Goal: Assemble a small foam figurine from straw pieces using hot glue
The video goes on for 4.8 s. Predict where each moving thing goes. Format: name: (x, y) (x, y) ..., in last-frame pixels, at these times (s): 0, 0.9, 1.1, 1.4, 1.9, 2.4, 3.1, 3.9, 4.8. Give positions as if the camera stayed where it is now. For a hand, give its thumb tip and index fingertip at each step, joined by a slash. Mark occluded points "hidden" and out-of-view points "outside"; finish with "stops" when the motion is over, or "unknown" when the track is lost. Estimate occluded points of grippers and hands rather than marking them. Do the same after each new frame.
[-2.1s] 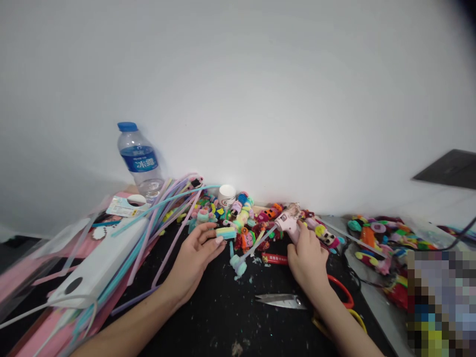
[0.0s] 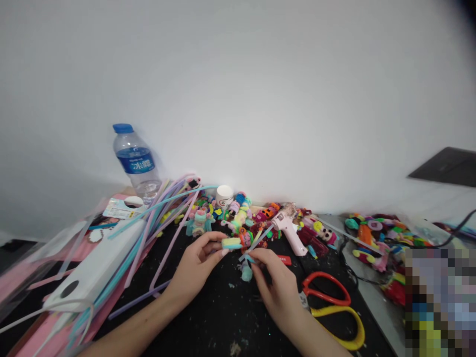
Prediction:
yellow and blue fuzzy craft piece: (231, 243) (238, 254) (239, 257) (239, 257) (240, 258) (242, 258) stops
left hand: (229, 251)/(228, 239) (233, 262)/(237, 253) (233, 264)/(239, 258) (234, 263)/(238, 256) (233, 264)/(238, 259) (234, 264)/(235, 254) (236, 263)/(236, 255) (238, 265)/(235, 246) (233, 267)/(236, 263)
right hand: (256, 266)/(246, 255) (252, 263)/(252, 265) (252, 261)/(251, 261) (250, 260)/(252, 263) (249, 260)/(251, 265) (256, 255)/(259, 251) (250, 260)/(247, 257) (251, 260)/(249, 258) (253, 266)/(249, 258)

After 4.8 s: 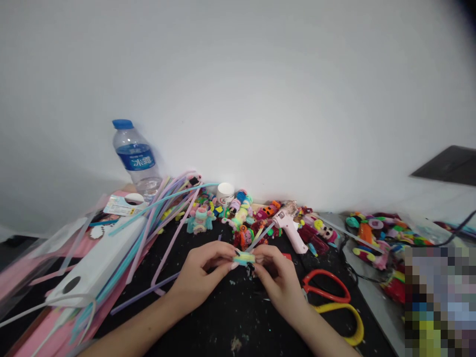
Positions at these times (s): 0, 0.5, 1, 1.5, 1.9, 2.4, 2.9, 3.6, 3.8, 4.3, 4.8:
yellow and blue fuzzy craft piece: (245, 258) (243, 259) (244, 256) (244, 261) (243, 256) (243, 259) (242, 259) (245, 254) (242, 259) (228, 251) (218, 239)
left hand: (234, 264)/(237, 260) (236, 264)/(236, 264) (236, 261)/(234, 259) (240, 266)/(237, 265) (238, 264)/(238, 255) (238, 263)/(238, 261) (237, 263)/(237, 259) (238, 264)/(238, 247) (240, 268)/(241, 248) (234, 255)/(226, 253) (226, 241)/(211, 246)
right hand: (255, 264)/(251, 256) (254, 260)/(251, 260) (253, 259)/(251, 251) (252, 260)/(253, 262) (253, 259)/(253, 256) (250, 262)/(252, 260) (250, 261)/(251, 260) (253, 255)/(252, 251) (251, 258)/(252, 252) (265, 260)/(267, 269) (343, 312)/(320, 297)

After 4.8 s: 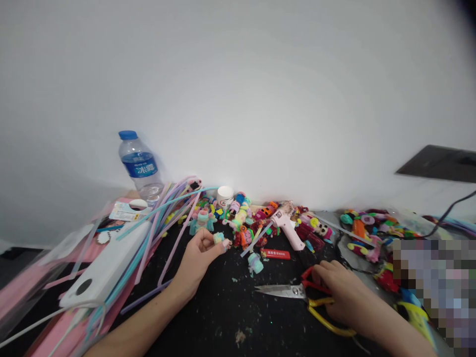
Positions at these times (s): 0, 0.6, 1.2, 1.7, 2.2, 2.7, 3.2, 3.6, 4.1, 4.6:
red and yellow scissors: (306, 294) (295, 255) (263, 261) (262, 266) (264, 267) (264, 268) (264, 268) (262, 268) (264, 264) (263, 268)
yellow and blue fuzzy craft piece: (220, 239) (218, 235) (224, 237) (229, 240) (230, 241) (230, 241) (230, 241) (231, 245) stops
left hand: (227, 240)/(213, 245) (226, 237)/(213, 235) (226, 238)/(220, 236) (229, 240)/(226, 241) (231, 245)/(225, 244) (231, 246)/(226, 245) (230, 245)/(227, 244) (234, 250)/(228, 247) stops
right hand: (338, 303)/(317, 290) (292, 263)/(303, 261) (260, 272)/(269, 268) (257, 278)/(269, 277) (258, 280)/(271, 279) (256, 279)/(274, 282) (256, 279)/(273, 283) (258, 281)/(268, 276) (261, 272)/(274, 277) (259, 279)/(267, 272)

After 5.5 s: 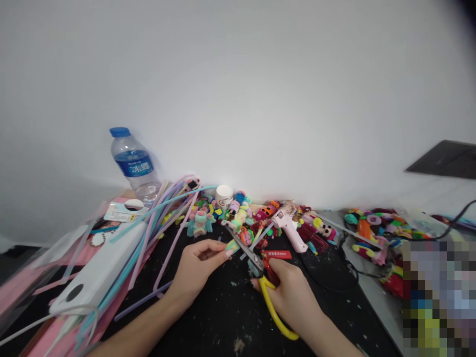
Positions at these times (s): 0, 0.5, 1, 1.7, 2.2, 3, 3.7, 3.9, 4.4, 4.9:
left hand: (232, 253)/(228, 251) (231, 250)/(226, 247) (231, 252)/(225, 249) (229, 249)/(226, 246) (228, 248)/(227, 245) (228, 247)/(226, 243) (229, 248)/(227, 244) (228, 248)/(226, 243) (229, 248)/(228, 244) (225, 244)/(225, 237)
right hand: (258, 278)/(275, 284) (263, 282)/(269, 276) (259, 285)/(272, 285) (263, 280)/(270, 274) (258, 283)/(267, 279) (264, 282)/(271, 272) (258, 284)/(268, 282) (259, 283)/(269, 284) (259, 280)/(270, 290) (266, 277)/(273, 269)

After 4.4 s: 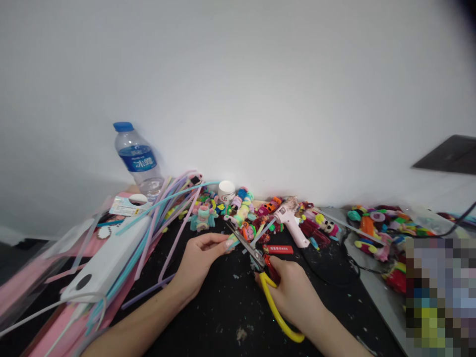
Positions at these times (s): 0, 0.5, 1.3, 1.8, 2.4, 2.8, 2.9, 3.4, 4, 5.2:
red and yellow scissors: (264, 266) (271, 258) (264, 266) (264, 264) (273, 253) (266, 262) stops
left hand: (232, 242)/(230, 238) (228, 238)/(227, 231) (231, 241)/(229, 237) (231, 240)/(229, 236) (228, 238)/(226, 224) (231, 241)/(226, 233) (231, 241)/(225, 235) (231, 242)/(224, 239) stops
right hand: (260, 273)/(271, 283) (268, 270)/(275, 263) (260, 275)/(269, 277) (261, 271)/(274, 278) (270, 266)/(275, 258) (264, 272)/(271, 270) (263, 274)/(270, 270) (262, 274)/(272, 274) (261, 272)/(274, 280) (261, 274)/(273, 280)

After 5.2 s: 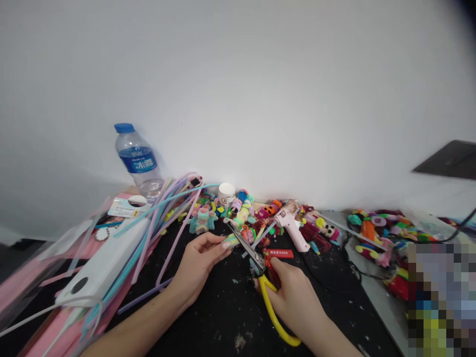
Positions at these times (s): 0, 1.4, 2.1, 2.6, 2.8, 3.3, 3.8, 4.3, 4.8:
right hand: (261, 279)/(273, 285) (263, 281)/(272, 280) (261, 280)/(275, 286) (264, 283)/(271, 273) (262, 283)/(272, 279) (261, 279)/(278, 285) (265, 279)/(272, 274) (263, 280)/(271, 279) (259, 280)/(274, 286)

